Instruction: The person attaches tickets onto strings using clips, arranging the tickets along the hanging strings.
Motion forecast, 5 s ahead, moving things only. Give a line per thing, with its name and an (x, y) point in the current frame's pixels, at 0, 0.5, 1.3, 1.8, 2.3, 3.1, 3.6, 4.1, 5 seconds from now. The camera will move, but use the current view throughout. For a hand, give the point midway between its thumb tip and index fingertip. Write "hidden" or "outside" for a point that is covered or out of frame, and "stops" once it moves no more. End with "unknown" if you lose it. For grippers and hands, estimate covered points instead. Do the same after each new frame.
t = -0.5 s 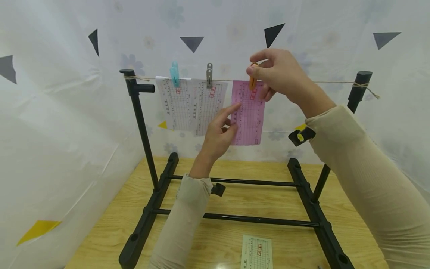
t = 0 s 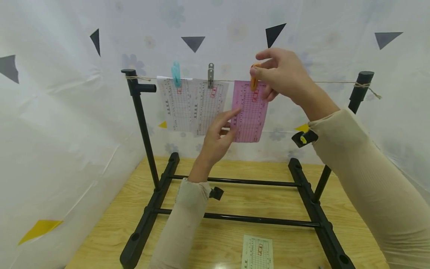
left hand: (240, 120) (227, 129) (216, 146) (215, 166) (221, 197) (247, 240) (246, 240) (249, 247) (247, 250)
right hand: (254, 64) (283, 55) (302, 125) (305, 169) (301, 204) (299, 237) (298, 265) (292, 253) (294, 175)

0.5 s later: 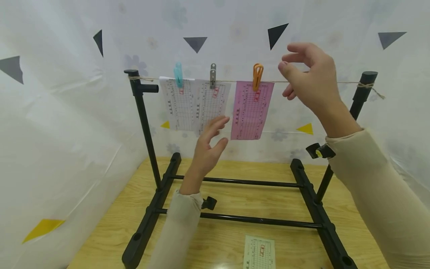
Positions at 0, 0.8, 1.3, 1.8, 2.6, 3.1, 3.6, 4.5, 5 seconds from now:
left hand: (229, 129) (218, 146) (217, 166) (223, 197) (249, 240) (248, 241) (250, 247) (249, 251) (246, 245)
right hand: (286, 55) (304, 125) (308, 170) (304, 205) (301, 238) (301, 266) (294, 254) (296, 175) (300, 172)

